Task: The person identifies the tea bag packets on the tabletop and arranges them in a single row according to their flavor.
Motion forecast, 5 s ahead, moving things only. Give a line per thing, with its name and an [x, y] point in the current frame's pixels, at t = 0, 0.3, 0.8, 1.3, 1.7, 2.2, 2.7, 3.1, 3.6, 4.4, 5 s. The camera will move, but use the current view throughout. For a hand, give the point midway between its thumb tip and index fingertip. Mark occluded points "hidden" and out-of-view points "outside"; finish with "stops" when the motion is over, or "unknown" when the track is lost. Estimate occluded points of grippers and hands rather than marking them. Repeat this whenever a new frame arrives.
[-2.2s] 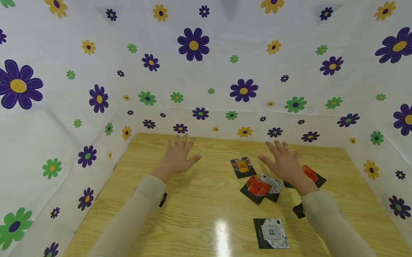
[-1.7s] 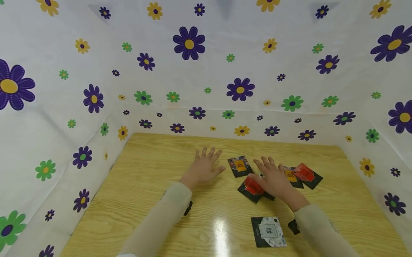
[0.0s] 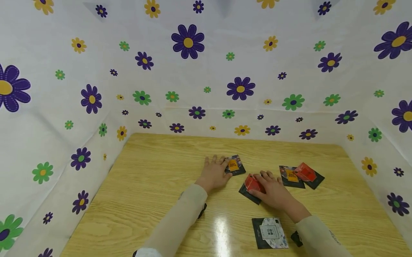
orange and black tea bag packet: [232, 166] [229, 165] [220, 165] [211, 164] [197, 164] [176, 162] [164, 160] stops
right hand: [251, 180] [251, 180] [251, 181] [251, 181] [251, 181] [249, 182] [249, 182] [248, 182] [248, 183] [280, 173] [283, 173]

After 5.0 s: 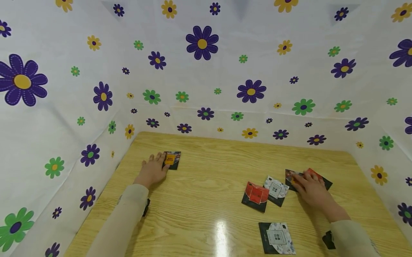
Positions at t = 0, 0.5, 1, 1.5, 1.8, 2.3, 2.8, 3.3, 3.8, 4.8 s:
orange and black tea bag packet: [297, 181] [287, 177] [276, 172] [263, 168] [254, 166] [240, 166] [230, 166] [218, 166] [207, 166] [191, 163]
white and black tea bag packet: [276, 191] [272, 191] [267, 190] [264, 190] stops
red and black tea bag packet: [256, 196] [254, 197] [251, 202] stops
right hand: [291, 177] [280, 174] [271, 170] [257, 165] [250, 164] [237, 163] [227, 163] [215, 163] [204, 163] [189, 160]

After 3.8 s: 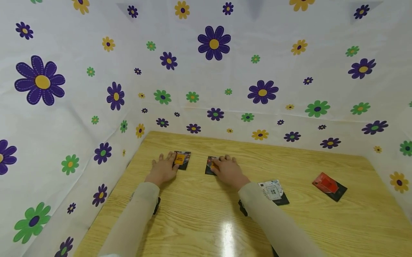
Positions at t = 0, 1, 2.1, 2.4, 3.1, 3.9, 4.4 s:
orange and black tea bag packet: [216, 166] [200, 164] stops
right hand: [213, 163] [198, 161] [196, 160] [195, 160] [219, 156] [261, 173] [273, 185]

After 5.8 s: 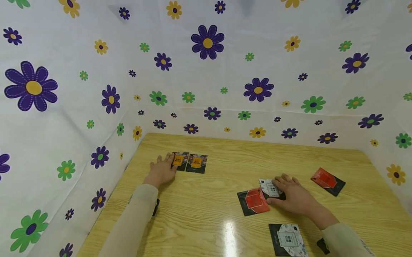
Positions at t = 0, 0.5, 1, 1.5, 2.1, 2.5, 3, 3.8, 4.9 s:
white and black tea bag packet: [272, 190] [275, 184] [264, 177] [255, 174] [242, 172] [236, 170] [232, 169] hidden [226, 167]
right hand: [268, 188] [272, 181] [262, 175] [253, 172] [240, 170] [235, 168] [231, 167] unknown

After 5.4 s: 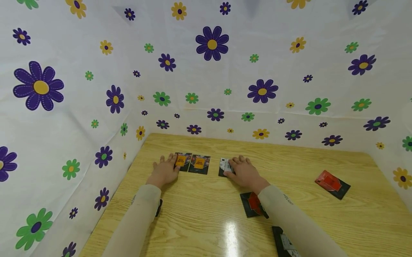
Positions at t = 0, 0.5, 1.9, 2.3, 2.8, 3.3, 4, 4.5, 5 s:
white and black tea bag packet: [288, 243] [288, 243] [288, 243] [291, 242] [292, 233] [294, 229] [297, 218] [294, 210] [286, 197]
right hand: [228, 166] [243, 165] [279, 219] [282, 229] [286, 223] [288, 221] [290, 214] [286, 208] [279, 194]

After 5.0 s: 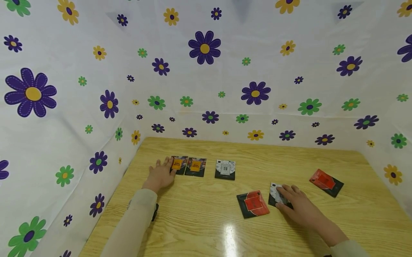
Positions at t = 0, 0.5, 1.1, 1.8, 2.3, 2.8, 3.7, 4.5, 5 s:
white and black tea bag packet: [281, 196] [273, 186] [263, 180] [253, 175] [248, 173] stops
right hand: [274, 194] [267, 184] [260, 178] [250, 173] [246, 171] unknown

